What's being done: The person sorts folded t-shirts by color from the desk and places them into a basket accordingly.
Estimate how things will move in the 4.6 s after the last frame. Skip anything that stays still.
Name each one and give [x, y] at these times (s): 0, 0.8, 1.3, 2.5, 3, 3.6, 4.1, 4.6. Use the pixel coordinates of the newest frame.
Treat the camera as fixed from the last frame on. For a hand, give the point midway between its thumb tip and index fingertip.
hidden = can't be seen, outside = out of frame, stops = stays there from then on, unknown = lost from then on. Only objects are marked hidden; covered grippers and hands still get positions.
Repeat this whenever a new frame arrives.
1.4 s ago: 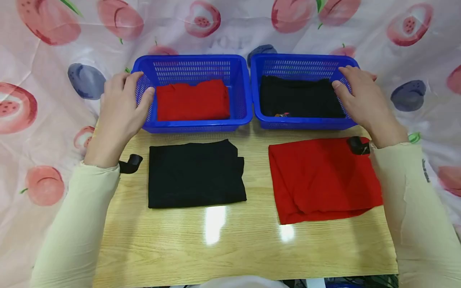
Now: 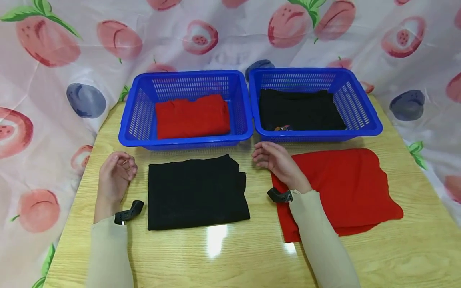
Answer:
left hand: [125, 157] [137, 158] [143, 161] [153, 175] unknown
right hand: [259, 146] [253, 154] [250, 157] [252, 174] [251, 171] [250, 169] [243, 165] [243, 161]

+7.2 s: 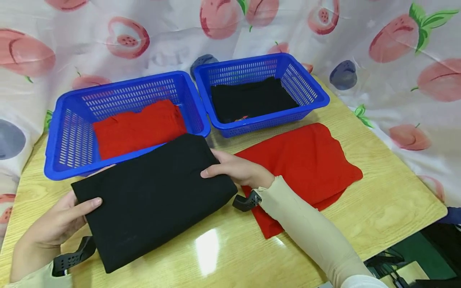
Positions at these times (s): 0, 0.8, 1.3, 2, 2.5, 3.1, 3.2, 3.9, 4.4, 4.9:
folded black t-shirt: [154, 199] [160, 159] [175, 136] [191, 120] [195, 116] [213, 102] [218, 100] [248, 87] [259, 84] [254, 86]
left hand: [107, 187] [80, 155] [105, 131] [124, 107] [131, 97] [147, 90] [154, 87] [211, 82] [227, 87] [230, 95]
right hand: [199, 164] [214, 138] [230, 122] [259, 94] [252, 97] [268, 87] [273, 85] [297, 76] [305, 77] [292, 85]

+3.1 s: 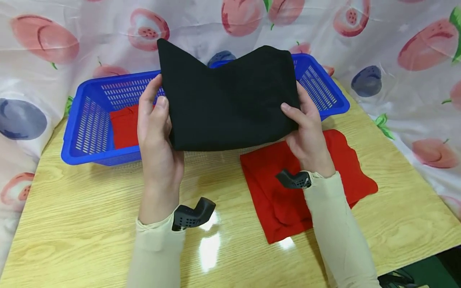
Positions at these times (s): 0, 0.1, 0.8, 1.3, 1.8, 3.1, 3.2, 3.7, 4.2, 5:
folded black t-shirt: [229, 102] [235, 101] [267, 89] [278, 86] [272, 88] [275, 93] [274, 92] [282, 87] [279, 84] [275, 86]
left hand: [165, 87] [172, 85] [229, 82] [245, 87] [247, 96] [253, 99] [253, 98] [260, 99] [256, 94] [259, 97]
right hand: [288, 90] [293, 88] [320, 80] [328, 81] [313, 89] [302, 90] [302, 89] [311, 90] [308, 87] [305, 90]

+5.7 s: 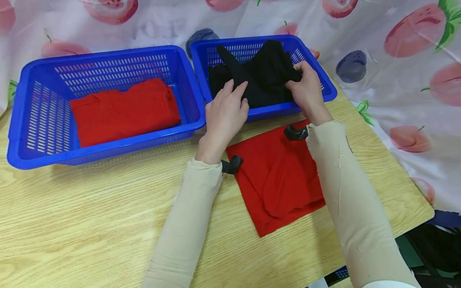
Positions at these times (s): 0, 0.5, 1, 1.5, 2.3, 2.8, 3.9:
left hand: [246, 90] [248, 91] [247, 89] [246, 89] [249, 92] [251, 98] [250, 108]
right hand: [289, 77] [289, 76] [288, 76] [289, 76] [290, 75] [292, 71] [293, 68]

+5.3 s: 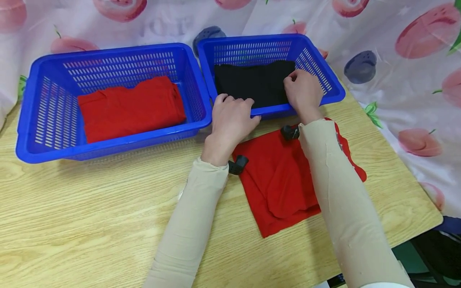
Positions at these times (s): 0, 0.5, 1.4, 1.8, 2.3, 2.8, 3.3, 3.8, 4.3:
folded black t-shirt: [255, 84] [255, 84] [266, 82] stops
left hand: [257, 111] [257, 111] [265, 107] [263, 102] [243, 116] [237, 142] [239, 170] [245, 169] [244, 160]
right hand: [290, 77] [287, 80] [295, 66] [296, 74] [305, 91] [329, 120] [351, 146] [347, 146] unknown

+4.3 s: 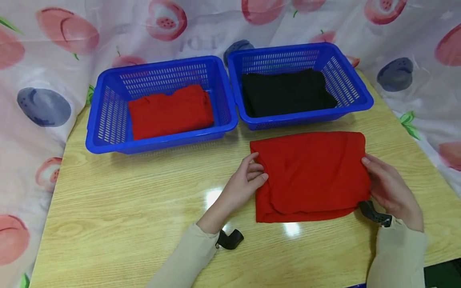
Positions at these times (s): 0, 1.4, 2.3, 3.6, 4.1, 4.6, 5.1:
folded red t-shirt: [311, 176] [296, 173] [301, 174] [245, 139] [223, 132] [201, 118] [189, 109]
left hand: [264, 163] [259, 162] [265, 166] [192, 127] [174, 122] [153, 110] [145, 104]

